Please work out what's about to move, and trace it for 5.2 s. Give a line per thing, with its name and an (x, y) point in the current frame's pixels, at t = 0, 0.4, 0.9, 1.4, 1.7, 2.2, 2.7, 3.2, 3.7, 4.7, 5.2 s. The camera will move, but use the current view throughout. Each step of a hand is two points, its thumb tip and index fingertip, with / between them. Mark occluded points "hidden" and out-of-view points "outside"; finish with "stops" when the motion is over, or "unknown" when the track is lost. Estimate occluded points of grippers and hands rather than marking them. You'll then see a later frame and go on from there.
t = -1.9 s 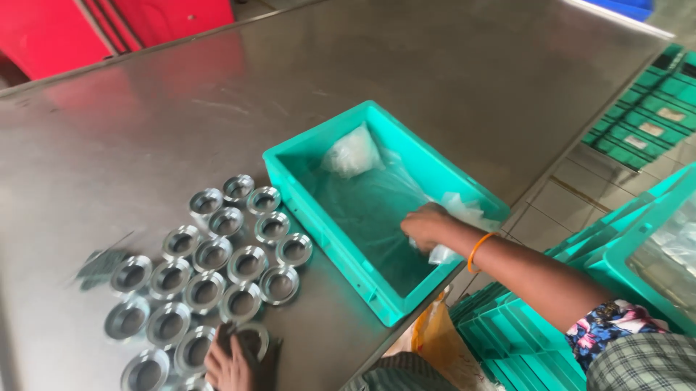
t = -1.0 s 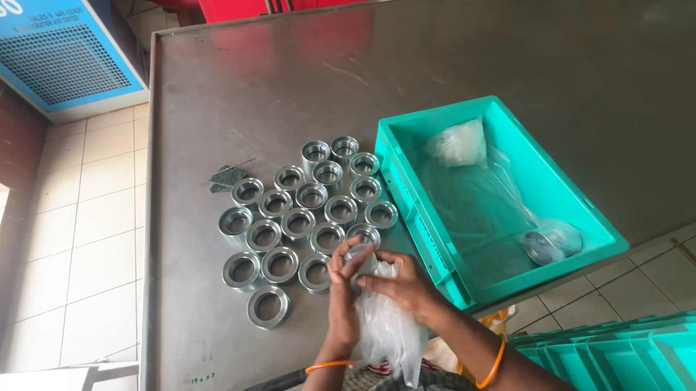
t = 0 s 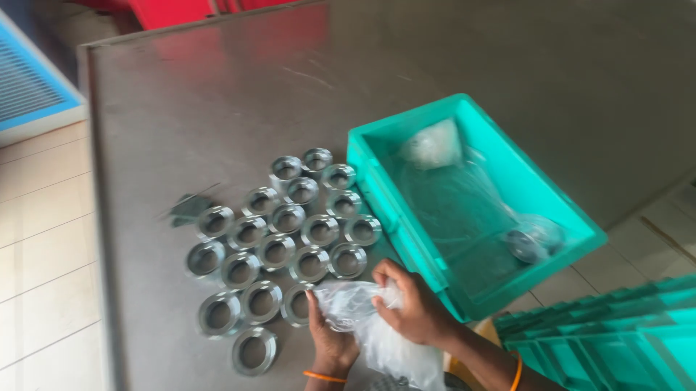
bunch of clear plastic bags: (394, 342) (551, 255) (545, 238) (541, 250) (444, 315) (385, 337) (397, 332) (572, 249) (587, 230) (556, 270) (497, 291)
shiny steel ring: (340, 306) (350, 320) (336, 293) (338, 292) (330, 284) stops
shiny steel ring: (524, 244) (524, 244) (512, 238) (498, 230) (382, 276) (358, 281) (340, 311) (296, 347) (309, 314) stops
shiny steel ring: (543, 234) (543, 234) (543, 234) (543, 234) (543, 234) (543, 234) (543, 234) hidden hidden (488, 221) (445, 217)
clear plastic liner sheet: (462, 212) (462, 212) (462, 212) (462, 212) (462, 212) (462, 212) (462, 212) (462, 212) (462, 212) (490, 199) (510, 209)
left hand: (305, 291)/(346, 280) (356, 323)/(347, 318) (356, 308)/(338, 291) (364, 299)/(341, 276) (341, 257)/(379, 230) (298, 292)/(335, 247) (302, 294)/(333, 288) (299, 345)/(293, 331) (329, 332)/(323, 316) (492, 215)/(485, 205) (478, 212)/(450, 191)
right hand: (374, 304)/(381, 286) (514, 236)/(522, 217) (501, 246)/(494, 241) (508, 240)/(490, 215) (405, 268)/(393, 250) (360, 313)/(356, 287) (364, 299)/(376, 283) (534, 229)/(549, 217) (536, 232)/(540, 224) (524, 221)/(535, 201) (473, 228)/(473, 200)

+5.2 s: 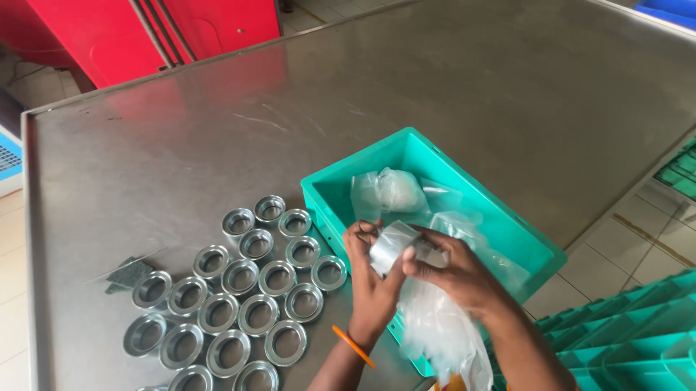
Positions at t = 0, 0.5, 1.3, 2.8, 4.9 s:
bunch of clear plastic bags: (440, 331) (374, 332) (376, 362) (464, 342) (242, 365)
shiny steel ring: (394, 248) (357, 269) (326, 319) (349, 315) (338, 301)
left hand: (406, 252)/(379, 231) (333, 265)/(316, 235) (277, 309)/(323, 287) (333, 313)/(331, 308) (212, 361)/(223, 335)
right hand: (406, 268)/(411, 232) (352, 306)/(371, 248) (337, 330)/(345, 316) (462, 295)/(465, 291) outside

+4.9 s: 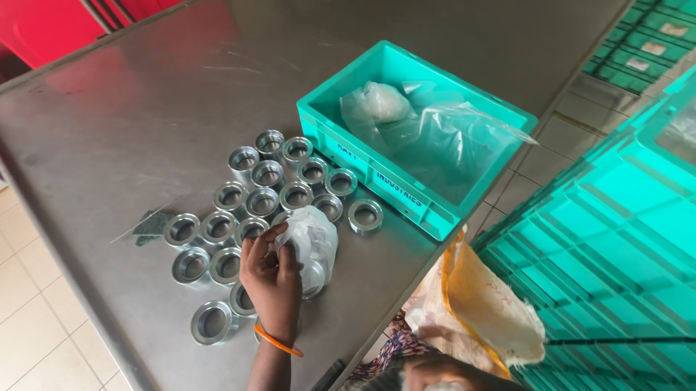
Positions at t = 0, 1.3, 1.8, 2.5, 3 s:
bunch of clear plastic bags: (309, 245) (481, 149) (526, 85) (464, 140) (476, 146)
left hand: (282, 247)/(287, 225) (460, 115)/(470, 107) (460, 91)/(462, 90) (442, 103)/(446, 102) (453, 116)/(459, 118)
right hand: outside (477, 186)/(485, 150) (522, 101)/(533, 86) (466, 160)/(451, 130) (474, 151)/(465, 128)

